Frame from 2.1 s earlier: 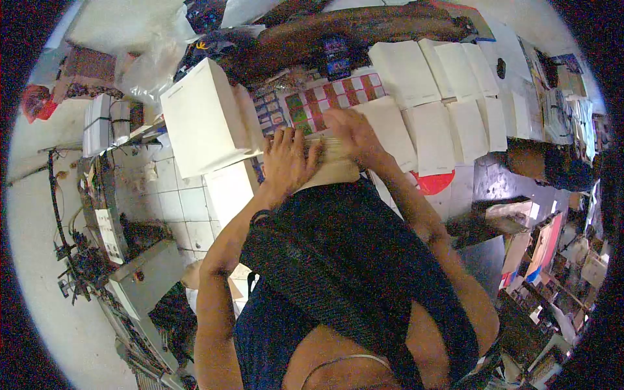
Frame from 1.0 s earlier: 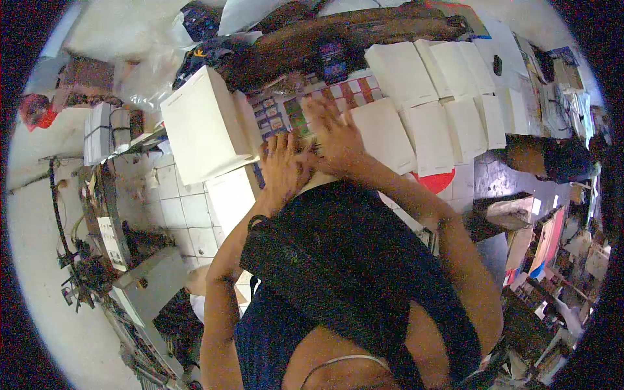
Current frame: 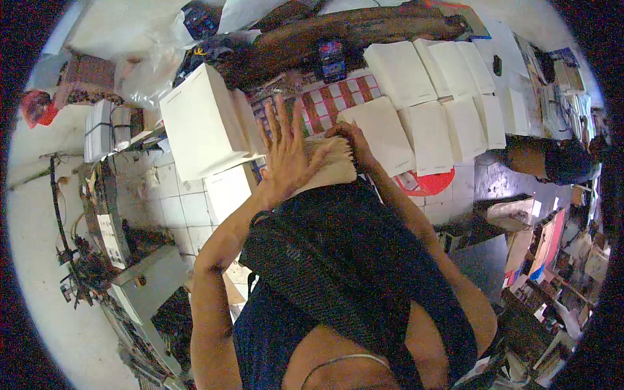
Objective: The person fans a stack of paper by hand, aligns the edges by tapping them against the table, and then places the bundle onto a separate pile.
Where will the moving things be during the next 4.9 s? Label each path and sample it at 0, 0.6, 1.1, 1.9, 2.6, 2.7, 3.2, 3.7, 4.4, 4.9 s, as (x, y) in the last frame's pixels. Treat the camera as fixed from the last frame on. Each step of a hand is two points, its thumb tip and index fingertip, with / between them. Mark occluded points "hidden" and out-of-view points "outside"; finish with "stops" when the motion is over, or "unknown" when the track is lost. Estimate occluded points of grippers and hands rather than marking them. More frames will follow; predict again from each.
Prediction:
stack of cream paper sheets: (324, 164) (326, 167) (320, 160) (288, 146) (319, 148) (291, 154) (320, 152) (320, 154) (323, 154) (323, 160)
right hand: (355, 119)/(329, 135) (342, 120)/(325, 131) (348, 114)/(324, 120) (345, 117)/(324, 125) (352, 112)/(325, 118) (351, 113)/(324, 120) (352, 112)/(325, 120) (354, 115)/(326, 122) (355, 116)/(324, 125) (350, 119)/(324, 133)

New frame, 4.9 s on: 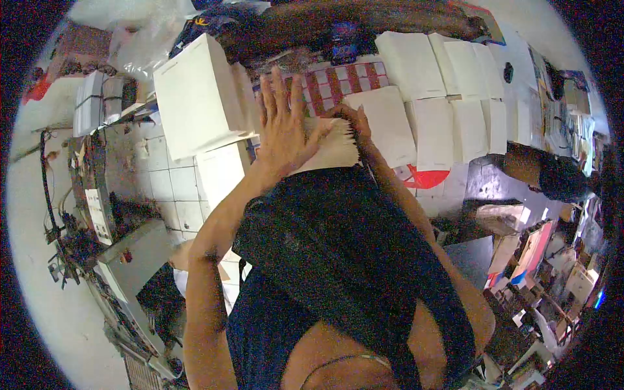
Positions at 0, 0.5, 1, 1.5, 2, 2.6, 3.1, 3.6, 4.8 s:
stack of cream paper sheets: (327, 146) (326, 140) (297, 138) (294, 140) (326, 156) (311, 150) stops
left hand: (332, 125)/(296, 78) (344, 150)/(317, 95) (391, 163)/(384, 100) (389, 145)/(379, 85) (344, 141)/(328, 92) (247, 131)/(259, 110) (265, 134)/(276, 114) (261, 131)/(273, 118) (266, 127)/(272, 111)
right hand: (358, 106)/(329, 117) (357, 103)/(329, 112) (356, 106)/(330, 111) (351, 109)/(328, 114) (345, 109)/(326, 113) (359, 112)/(341, 118) (350, 115)/(331, 118) (352, 124)/(329, 120) (355, 119)/(346, 110)

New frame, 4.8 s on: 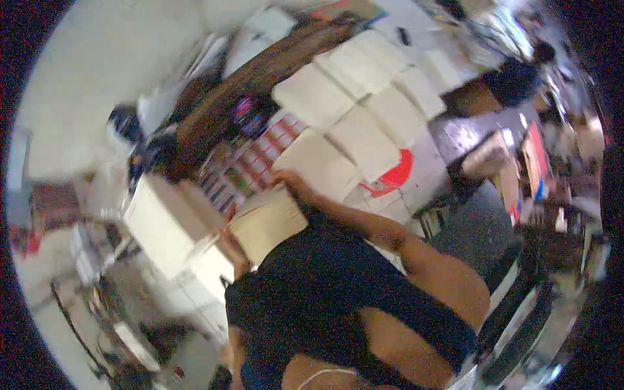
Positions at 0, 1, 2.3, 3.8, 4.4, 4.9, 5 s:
stack of cream paper sheets: (268, 222) (267, 222) (257, 214) (270, 207) (257, 209) stops
left hand: (222, 225)/(223, 209) (220, 232)/(228, 211) (211, 233)/(221, 209) (285, 204)/(239, 177) (233, 231)/(216, 210) (253, 233)/(225, 213) (253, 233)/(225, 213)
right hand: (284, 182)/(274, 177) (289, 215)/(276, 185) (277, 225)/(267, 184) (284, 226)/(272, 185) (275, 216)/(272, 186) (284, 218)/(271, 178) (285, 214)/(272, 178)

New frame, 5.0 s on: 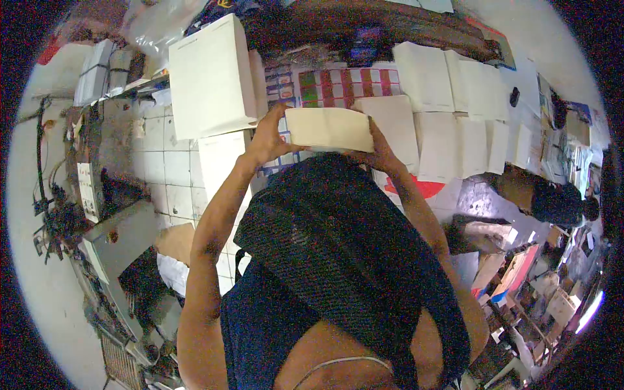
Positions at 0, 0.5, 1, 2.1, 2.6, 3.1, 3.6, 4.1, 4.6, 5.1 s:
stack of cream paper sheets: (329, 129) (326, 143) (332, 141) (322, 147) (324, 142) (330, 146) (351, 152) (333, 145) (312, 142) (318, 135)
left hand: (304, 147)/(291, 110) (305, 166)/(298, 122) (298, 143)/(298, 118) (283, 163)/(284, 121) (276, 119)/(294, 115) (287, 102)/(303, 118) (354, 134)/(342, 108) (322, 127)/(307, 91) (277, 139)/(294, 110) (312, 164)/(294, 108)
right hand: (346, 153)/(359, 112) (345, 164)/(353, 121) (347, 157)/(356, 122) (355, 153)/(352, 125) (377, 111)/(348, 116) (387, 109)/(356, 121) (383, 115)/(361, 126) (355, 146)/(357, 121) (323, 163)/(319, 109) (328, 160)/(331, 112)

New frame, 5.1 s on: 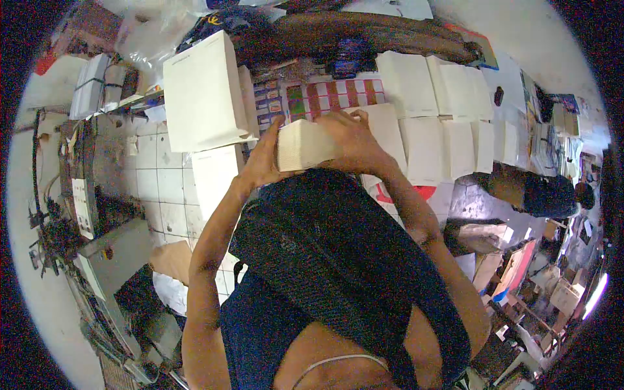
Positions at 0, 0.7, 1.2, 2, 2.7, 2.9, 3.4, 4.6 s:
stack of cream paper sheets: (306, 144) (307, 141) (293, 150) (293, 151) (309, 153) (311, 156) (314, 157) (318, 155)
left hand: (301, 172)/(282, 120) (290, 166)/(277, 128) (284, 173)/(263, 138) (275, 178)/(260, 139) (277, 179)/(275, 138) (279, 179)/(277, 140) (282, 179)/(277, 140) (264, 125)/(294, 135)
right hand: (316, 167)/(317, 121) (328, 155)/(323, 108) (301, 166)/(278, 128) (322, 164)/(316, 123) (330, 167)/(332, 127) (334, 166)/(334, 129) (339, 172)/(336, 132) (363, 121)/(348, 114)

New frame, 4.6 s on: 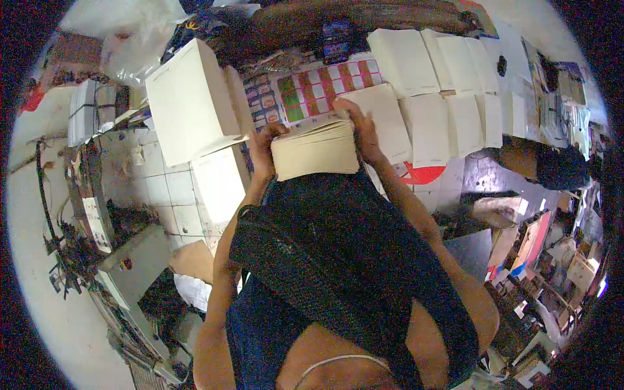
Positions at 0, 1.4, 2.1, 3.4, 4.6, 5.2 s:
stack of cream paper sheets: (314, 150) (320, 148) (320, 149) (317, 135) (305, 132) (311, 135)
left hand: (252, 128)/(286, 133) (265, 125)/(292, 131) (275, 141)/(283, 131) (279, 161)/(273, 128) (299, 155)/(287, 127) (308, 163)/(290, 138)
right hand: (357, 108)/(341, 102) (373, 106)/(342, 94) (356, 130)/(344, 119) (344, 155)/(341, 116) (328, 155)/(331, 102) (355, 149)/(341, 107)

